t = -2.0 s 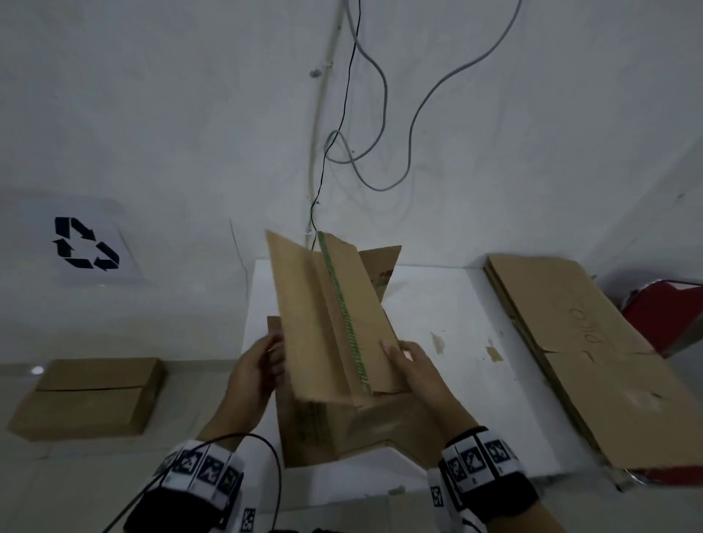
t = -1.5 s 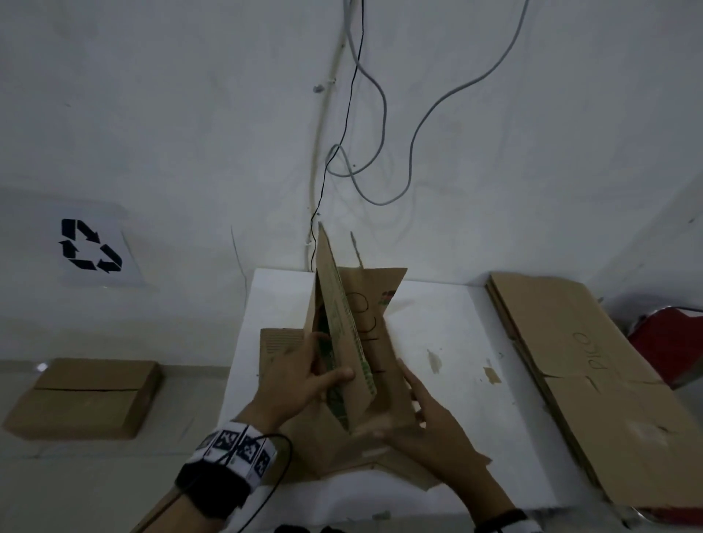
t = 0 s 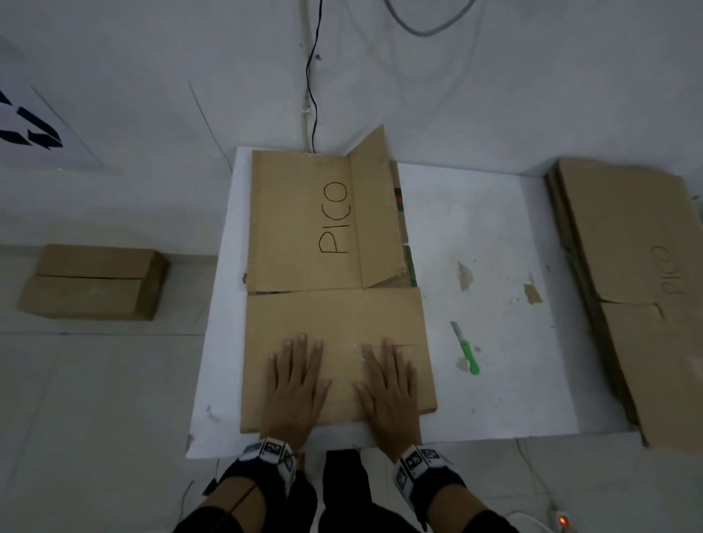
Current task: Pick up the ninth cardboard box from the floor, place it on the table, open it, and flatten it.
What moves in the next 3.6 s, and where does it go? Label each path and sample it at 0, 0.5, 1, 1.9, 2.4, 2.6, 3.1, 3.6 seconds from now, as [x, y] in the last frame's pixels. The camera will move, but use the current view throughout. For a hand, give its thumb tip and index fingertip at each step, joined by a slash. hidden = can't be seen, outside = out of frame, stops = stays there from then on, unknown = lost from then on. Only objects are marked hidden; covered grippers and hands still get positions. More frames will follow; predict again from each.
brown cardboard box marked PICO: [330, 291] [332, 318] [335, 310] [337, 294] [334, 294] [333, 302] [338, 307] [349, 366]
left hand: [325, 377]/[316, 349] [320, 404]/[313, 380] [328, 306]/[319, 278] [329, 211]/[321, 186] [307, 260]/[294, 235] [296, 286]/[279, 261] [280, 300]/[243, 294] [275, 346]/[267, 332]
right hand: [359, 382]/[368, 350] [358, 411]/[365, 387] [346, 297]/[361, 269] [335, 218]/[360, 177] [381, 260]/[391, 237] [389, 292]/[403, 269] [405, 309]/[426, 301] [436, 354]/[436, 354]

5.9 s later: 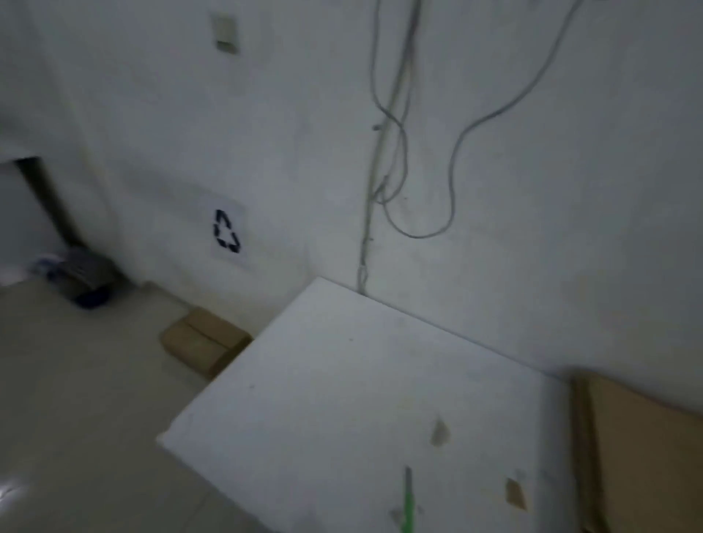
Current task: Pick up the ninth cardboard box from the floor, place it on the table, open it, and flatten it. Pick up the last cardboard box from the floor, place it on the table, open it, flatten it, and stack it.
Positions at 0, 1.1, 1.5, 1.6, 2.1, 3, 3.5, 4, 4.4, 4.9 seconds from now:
taped cardboard box with Teh Semesta print inside: [204, 342] [204, 342] [204, 342] [204, 342] [204, 342] [184, 317] [161, 258] [211, 275] [255, 331] [315, 342]

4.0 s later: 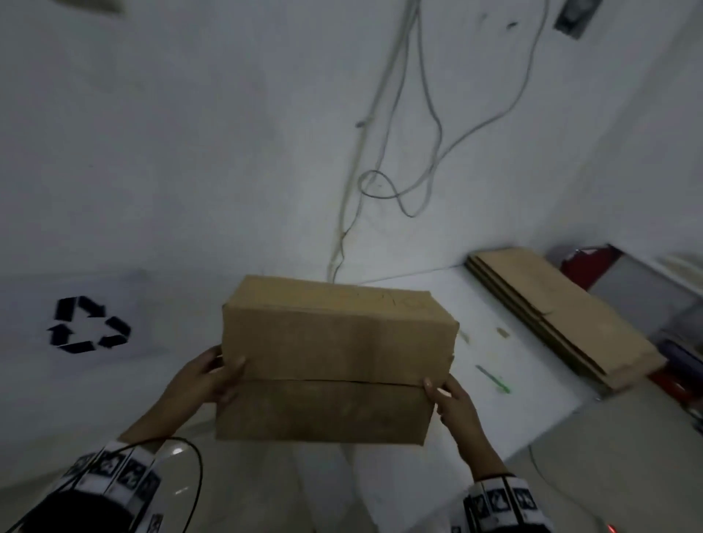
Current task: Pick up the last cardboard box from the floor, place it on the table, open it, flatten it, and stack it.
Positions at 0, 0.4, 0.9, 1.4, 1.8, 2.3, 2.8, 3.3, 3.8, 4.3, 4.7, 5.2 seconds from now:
taped cardboard box with Teh Semesta print inside: [335, 360] [432, 363] [401, 344] [406, 343] [433, 358] [462, 361] [458, 365] [457, 364] [452, 363] [443, 365] [474, 357] [467, 355]
green-handled knife: [494, 379] [494, 379] [494, 379] [489, 376] [505, 329] [438, 325] [410, 323] [411, 328] [471, 350] [540, 375] [543, 345] [521, 352]
left hand: [244, 356]/[237, 348] [360, 360]/[348, 354] [327, 355]/[321, 348] [373, 336]/[315, 334] [399, 351]/[336, 353] [423, 342]/[384, 337] [420, 341]/[382, 339] [415, 342]/[384, 338] [415, 346]/[384, 341] [410, 349]/[380, 340] [493, 357]/[474, 350] [528, 407]/[502, 372]
right hand: [419, 378]/[420, 372] [536, 419]/[523, 410] [490, 391]/[477, 389] [490, 383]/[489, 380] [503, 330]/[500, 331] [431, 322]/[434, 330] [403, 323]/[412, 326] [410, 328]/[414, 332] [467, 351]/[469, 354] [533, 379]/[543, 380] [542, 344]/[542, 347] [518, 350]/[516, 350]

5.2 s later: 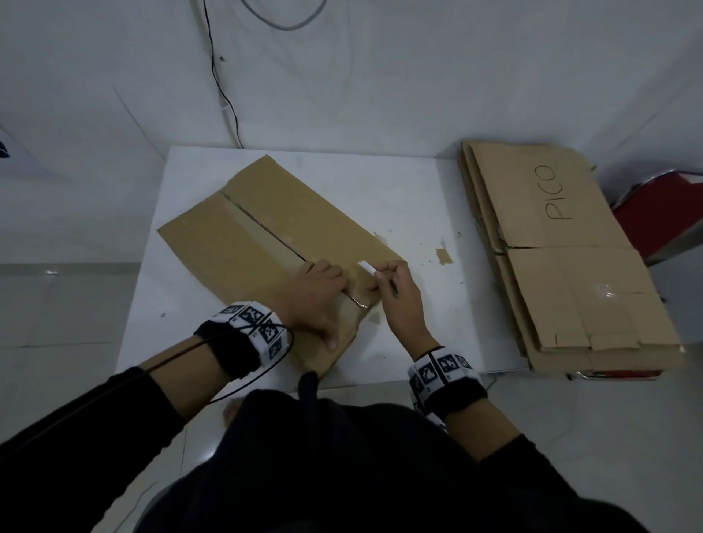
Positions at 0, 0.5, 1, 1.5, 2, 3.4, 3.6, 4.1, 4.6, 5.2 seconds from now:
taped cardboard box with Teh Semesta print inside: [286, 258] [282, 257] [284, 258] [285, 259] [285, 259] [287, 259] [287, 259] [289, 259] [270, 285] [274, 279]
green-handled knife: [380, 278] [373, 316] [371, 321] [370, 319] [409, 317] [392, 309] [413, 301] [401, 247] [399, 251] [373, 251]
left hand: [339, 346]/[345, 295] [340, 346]/[349, 296] [337, 352]/[346, 303] [337, 342]/[347, 300] [356, 321]/[339, 312] [346, 319]/[350, 276] [347, 318]/[349, 285] [307, 225]/[265, 230] [323, 278]/[309, 245] [353, 310]/[339, 258]
right hand: [379, 274]/[378, 274] [368, 313]/[377, 320] [363, 319]/[372, 328] [360, 324]/[365, 328] [413, 316]/[412, 322] [380, 303]/[390, 314] [399, 294]/[407, 303] [406, 248]/[405, 255] [399, 255]/[395, 258] [371, 249]/[366, 254]

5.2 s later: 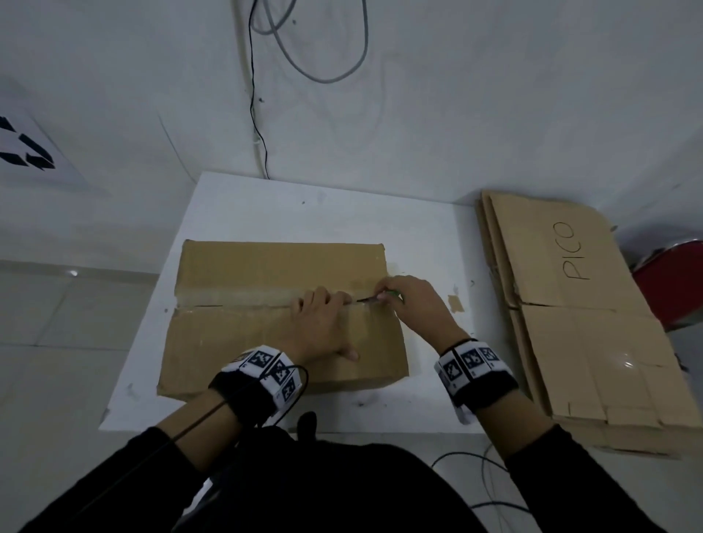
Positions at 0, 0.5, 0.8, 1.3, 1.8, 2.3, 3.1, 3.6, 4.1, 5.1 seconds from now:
taped cardboard box with Teh Semesta print inside: [283, 314] [284, 315] [281, 313] [282, 313] [274, 313] [274, 313] [266, 311] [271, 310] stops
green-handled knife: [384, 296] [415, 302] [415, 301] [403, 300] [411, 308] [408, 314] [396, 314] [405, 324] [425, 334] [422, 332]
left hand: [359, 355]/[351, 300] [360, 362]/[356, 304] [356, 358]/[354, 303] [380, 345]/[370, 307] [394, 333]/[369, 318] [391, 338]/[380, 321] [385, 343]/[367, 316] [379, 342]/[366, 319] [374, 343]/[366, 332] [351, 354]/[323, 308]
right hand: [383, 294]/[378, 298] [407, 301]/[405, 306] [413, 299]/[407, 306] [413, 295]/[402, 302] [413, 303]/[406, 311] [405, 311]/[401, 318] [396, 312]/[390, 318] [395, 324]/[396, 332] [419, 330]/[420, 338] [425, 329]/[430, 323]

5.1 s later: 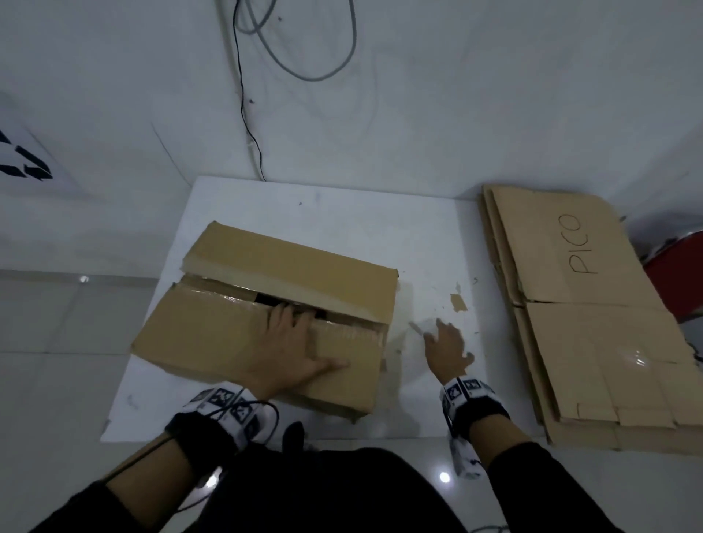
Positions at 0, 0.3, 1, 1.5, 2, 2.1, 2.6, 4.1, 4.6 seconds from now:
taped cardboard box with Teh Semesta print inside: [269, 316] [280, 314] [292, 296] [299, 297] [287, 288] [279, 285] [238, 283] [282, 247] [290, 255]
left hand: [348, 362]/[321, 314] [318, 374]/[303, 305] [278, 344]/[292, 293] [201, 266]/[185, 240] [190, 289]/[176, 271] [154, 269]/[145, 254] [190, 276]/[221, 317] [251, 231]/[252, 202] [237, 270]/[242, 278]
right hand: [427, 331]/[433, 324] [394, 290]/[390, 310] [319, 272]/[370, 221] [444, 281]/[463, 246] [320, 367]/[349, 350] [309, 361]/[343, 336] [273, 305]/[281, 314] [316, 249]/[331, 258] [342, 277]/[346, 306]

